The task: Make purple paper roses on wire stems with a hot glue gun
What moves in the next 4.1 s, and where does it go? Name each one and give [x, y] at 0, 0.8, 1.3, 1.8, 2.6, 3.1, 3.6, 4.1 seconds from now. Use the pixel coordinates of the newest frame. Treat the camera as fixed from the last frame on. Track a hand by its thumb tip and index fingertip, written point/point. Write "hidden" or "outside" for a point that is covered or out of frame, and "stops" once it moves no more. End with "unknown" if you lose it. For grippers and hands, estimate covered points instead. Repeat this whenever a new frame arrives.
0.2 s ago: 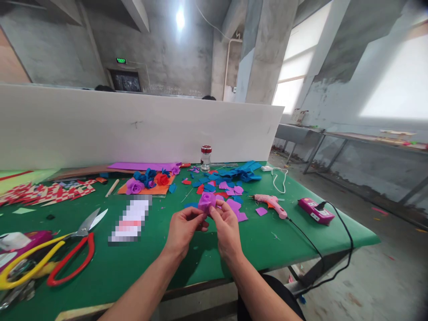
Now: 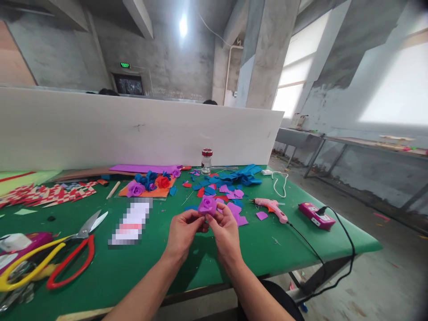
purple paper rose on wire stem: [208, 205] [209, 207] [210, 207] [212, 207] [209, 206] [211, 206] [212, 204] [184, 193]
purple paper petal: hidden hidden hidden hidden hidden [219, 206] [219, 203] [204, 223]
left hand: [195, 215]/[192, 218] [195, 216]/[191, 219] [195, 217]/[193, 220] [196, 218]/[194, 221] [196, 218]/[193, 222] [198, 219]/[194, 222] [196, 217]/[193, 221] [182, 205]/[179, 207]
right hand: [191, 212]/[196, 204] [201, 206]/[195, 214] [203, 205]/[198, 217] [205, 204]/[200, 212] [199, 210]/[201, 208] [200, 209]/[202, 211] [205, 207]/[206, 210] [194, 220]/[195, 222]

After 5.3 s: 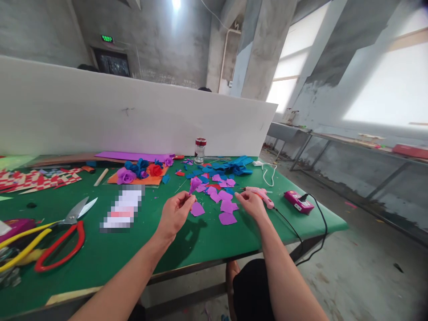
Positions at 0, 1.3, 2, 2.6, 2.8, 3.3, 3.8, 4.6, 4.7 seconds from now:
purple paper rose on wire stem: [195, 185] [202, 191] [206, 194] [203, 192] [198, 189] [201, 189] [203, 189] [169, 177] [181, 179]
purple paper petal: [228, 207] [212, 184] [220, 180] [218, 181] [214, 183] [215, 184] [215, 183] [201, 205] [199, 212]
left hand: [182, 195]/[177, 206] [187, 198]/[185, 204] [186, 201]/[186, 202] [184, 200]/[186, 202] [185, 199]/[184, 202] [187, 199]/[185, 200] [187, 201]/[186, 201] [180, 194]/[176, 192] [185, 200]/[182, 198]
right hand: [221, 191]/[224, 200] [194, 190]/[195, 192] [201, 185]/[202, 190] [199, 187]/[199, 191] [196, 188]/[195, 193] [194, 189]/[193, 195] [198, 187]/[194, 196] [189, 200]/[191, 209] [186, 206]/[188, 214]

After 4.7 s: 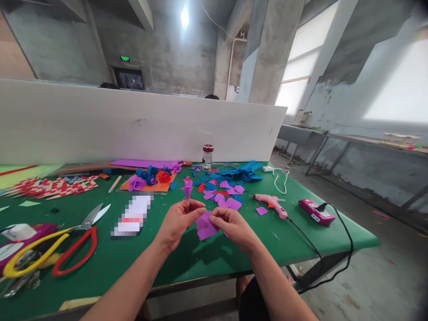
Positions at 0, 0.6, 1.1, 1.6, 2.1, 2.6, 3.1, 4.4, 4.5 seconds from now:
purple paper rose on wire stem: [188, 187] [189, 188] [184, 185] [183, 185] [188, 188] [204, 198] [208, 202] stops
pink hot glue gun: [272, 202] [272, 202] [272, 202] [272, 202] [273, 202] [275, 192] [236, 223] [217, 222] [217, 222]
purple paper petal: [205, 225] [200, 217] [197, 213] [198, 211] [203, 213] [209, 227] [206, 231] stops
purple paper petal: [227, 234] [232, 231] [223, 185] hidden hidden hidden hidden hidden hidden
left hand: [192, 209]/[189, 207] [187, 207]/[184, 208] [181, 203]/[179, 204] [182, 201]/[179, 202] [188, 203]/[185, 205] [193, 218]/[193, 220] [190, 225]/[191, 227] stops
right hand: [193, 216]/[195, 224] [221, 228]/[219, 226] [207, 192]/[206, 188] [197, 205]/[195, 206] [259, 196]/[266, 198] [264, 196]/[265, 198] [231, 231]/[234, 233] [213, 229]/[217, 237] [213, 230]/[217, 238]

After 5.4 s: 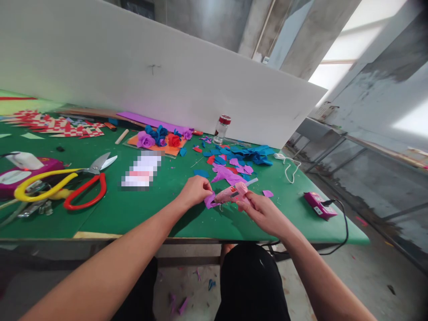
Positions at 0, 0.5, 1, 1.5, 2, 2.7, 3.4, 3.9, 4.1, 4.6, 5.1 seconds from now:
purple paper rose on wire stem: [217, 177] [217, 177] [218, 177] [218, 177] [218, 177] [218, 176] [218, 176] [218, 177] [217, 173] [217, 169] [212, 160]
pink hot glue gun: [233, 193] [233, 193] [234, 193] [237, 192] [241, 191] [238, 194] [234, 195] [242, 192] [252, 194] [257, 192] [274, 193]
purple paper petal: [211, 201] [210, 201] [210, 201] [211, 201] [211, 201] [211, 200] [210, 200] [212, 200] [212, 199] [221, 197] [219, 186]
left hand: [195, 192]/[197, 194] [196, 192]/[196, 194] [196, 192]/[196, 194] [196, 192]/[196, 194] [196, 192]/[196, 194] [195, 192]/[196, 193] [195, 192]/[196, 194] [195, 192]/[196, 193] [198, 190]/[197, 190] [207, 188]/[199, 185] [202, 178]/[196, 177]
right hand: [223, 200]/[225, 208] [223, 200]/[226, 209] [224, 199]/[227, 205] [227, 198]/[231, 207] [229, 196]/[232, 206] [225, 199]/[224, 203] [223, 201]/[220, 196] [231, 197]/[230, 202] [239, 194]/[235, 197] [241, 193]/[240, 197] [257, 193]/[254, 193]

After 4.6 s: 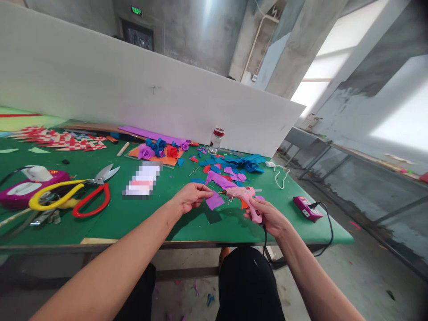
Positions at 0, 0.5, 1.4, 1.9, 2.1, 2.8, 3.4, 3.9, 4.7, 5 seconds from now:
purple paper rose on wire stem: [211, 177] [206, 169] [209, 171] [210, 171] [209, 171] [207, 171] [214, 176] [197, 155] [218, 180] [219, 182]
pink hot glue gun: [245, 195] [260, 196] [262, 193] [262, 192] [259, 191] [271, 196] stops
purple paper petal: [215, 202] [213, 192] [215, 197] [215, 197] [215, 197] [209, 198] [208, 202] [204, 184] [222, 178] [223, 179]
left hand: [203, 194]/[195, 192] [198, 185]/[192, 184] [201, 189]/[194, 187] [202, 189]/[194, 188] [202, 189]/[194, 189] [199, 187]/[193, 188] [200, 187]/[196, 187] [187, 166]/[182, 167] [199, 187]/[200, 189] [198, 186]/[200, 188]
right hand: [233, 198]/[233, 202] [248, 197]/[245, 198] unknown

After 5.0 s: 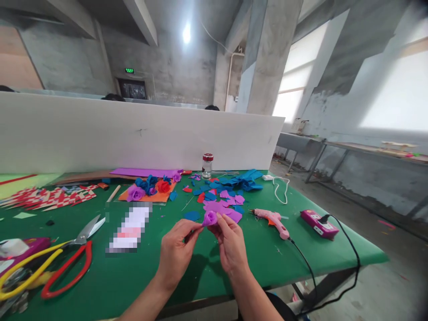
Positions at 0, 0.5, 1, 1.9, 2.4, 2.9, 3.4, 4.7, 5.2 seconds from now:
right hand: [201, 213]/[198, 216] [199, 213]/[194, 220] [196, 215]/[193, 222] [195, 217]/[191, 223] [198, 215]/[192, 221] [200, 215]/[197, 219] [201, 212]/[192, 214] [195, 220]/[192, 224] [195, 220]/[196, 218]

